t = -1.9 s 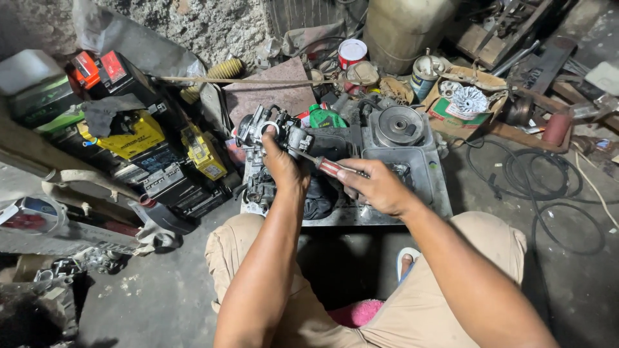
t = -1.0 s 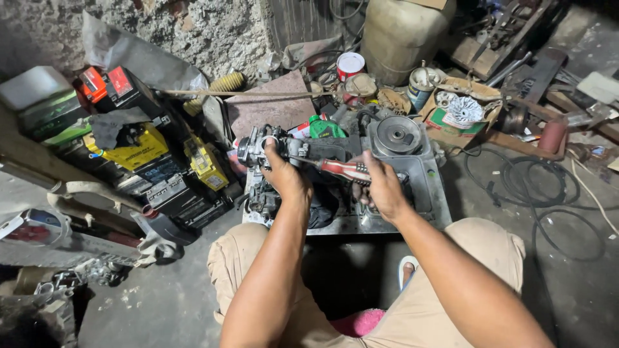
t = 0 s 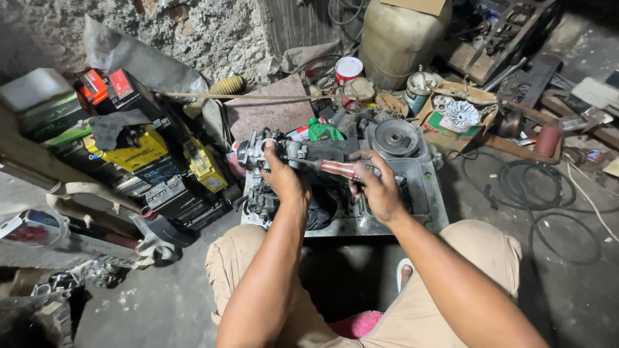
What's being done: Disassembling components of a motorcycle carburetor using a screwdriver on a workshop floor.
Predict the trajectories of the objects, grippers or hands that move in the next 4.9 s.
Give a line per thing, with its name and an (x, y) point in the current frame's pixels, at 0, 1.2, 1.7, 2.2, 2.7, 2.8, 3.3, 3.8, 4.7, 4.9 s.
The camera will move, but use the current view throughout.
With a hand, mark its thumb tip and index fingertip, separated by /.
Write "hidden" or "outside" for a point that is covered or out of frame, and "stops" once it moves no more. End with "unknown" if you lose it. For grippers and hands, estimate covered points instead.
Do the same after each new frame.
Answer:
left hand: (266, 135)/(266, 154) (271, 137)/(273, 152) (275, 138)/(278, 145) stops
right hand: (355, 163)/(351, 157) (361, 160)/(359, 154) (360, 161)/(364, 149) (369, 155)/(362, 153) (366, 157)/(362, 154) (358, 163)/(363, 149) (361, 160)/(362, 150) (356, 166)/(366, 149) (357, 165)/(365, 150) (366, 159)/(363, 154)

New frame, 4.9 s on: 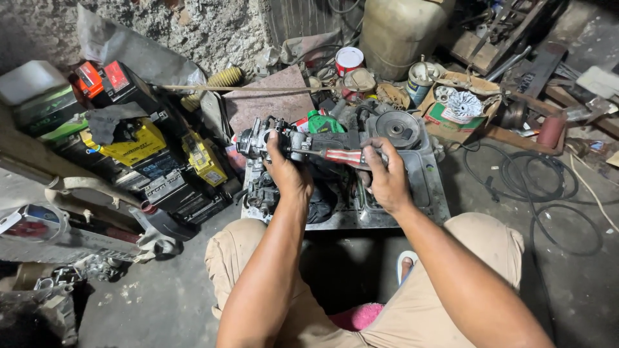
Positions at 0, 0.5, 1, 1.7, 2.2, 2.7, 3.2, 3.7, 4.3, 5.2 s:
metal carburetor body: (268, 139) (268, 141) (267, 140) (267, 141) (265, 142) (275, 143) (301, 149) stops
screwdriver with stars-and-stripes handle: (339, 156) (339, 157) (338, 158) (339, 155) (343, 152) (349, 161) (334, 160) (334, 159) (337, 156) (379, 144)
gray metal carburetor float bowl: (301, 143) (301, 145) (300, 143) (299, 144) (296, 145) (304, 148) hidden hidden hidden (328, 157)
left hand: (273, 129)/(275, 138) (273, 129)/(276, 137) (272, 128)/(274, 139) (271, 129)/(277, 134) (267, 128)/(276, 132) (275, 131)/(279, 139) (311, 140)/(303, 152) (317, 144)/(304, 157) (320, 142)/(307, 153) (297, 135)/(301, 147)
right hand: (366, 150)/(363, 145) (357, 158)/(367, 141) (364, 152)/(365, 143) (356, 155)/(362, 146) (362, 150)/(366, 145) (344, 174)/(353, 151) (325, 170)/(329, 159) (329, 169)/(332, 163) (331, 166)/(335, 162) (371, 154)/(378, 151)

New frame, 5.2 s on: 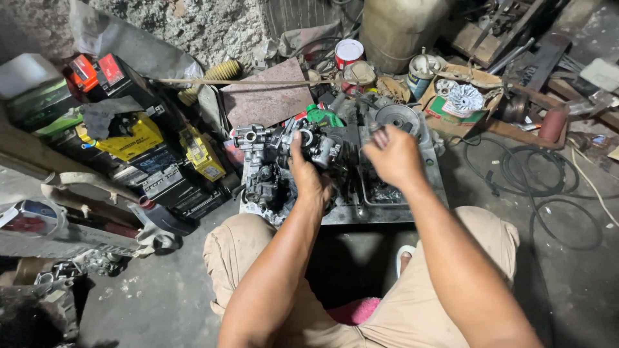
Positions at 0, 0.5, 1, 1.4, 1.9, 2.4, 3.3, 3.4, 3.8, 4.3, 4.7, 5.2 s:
metal carburetor body: (304, 142) (302, 141) (303, 142) (308, 139) (311, 148) (308, 153) (313, 141) (310, 141) (299, 136) (280, 136) stops
screwdriver with stars-and-stripes handle: (379, 137) (385, 142) (342, 155) (356, 151) (383, 150) (375, 162) (386, 164) (386, 164) (374, 146) (348, 170) (344, 171) (341, 174)
gray metal carburetor float bowl: (328, 151) (326, 149) (330, 153) (340, 152) (364, 146) (363, 168) (370, 167) (370, 168) hidden hidden hidden hidden
left hand: (296, 128)/(301, 141) (294, 129)/(300, 140) (301, 130)/(304, 142) (301, 127)/(305, 140) (295, 137)/(310, 139) (286, 138)/(307, 138) (279, 120)/(314, 125) (276, 117)/(313, 122) (262, 124)/(304, 124) (244, 135)/(282, 126) (243, 137)/(277, 125) (238, 133)/(277, 123)
right hand: (371, 147)/(378, 145) (372, 153)/(387, 154) (328, 176)/(337, 141) (335, 171)/(350, 141) (356, 156)/(371, 141) (357, 176)/(375, 161) (368, 178)/(389, 169) (369, 178)/(391, 169) (371, 158)/(378, 143) (348, 183)/(345, 163) (345, 184)/(342, 164) (347, 183)/(342, 167)

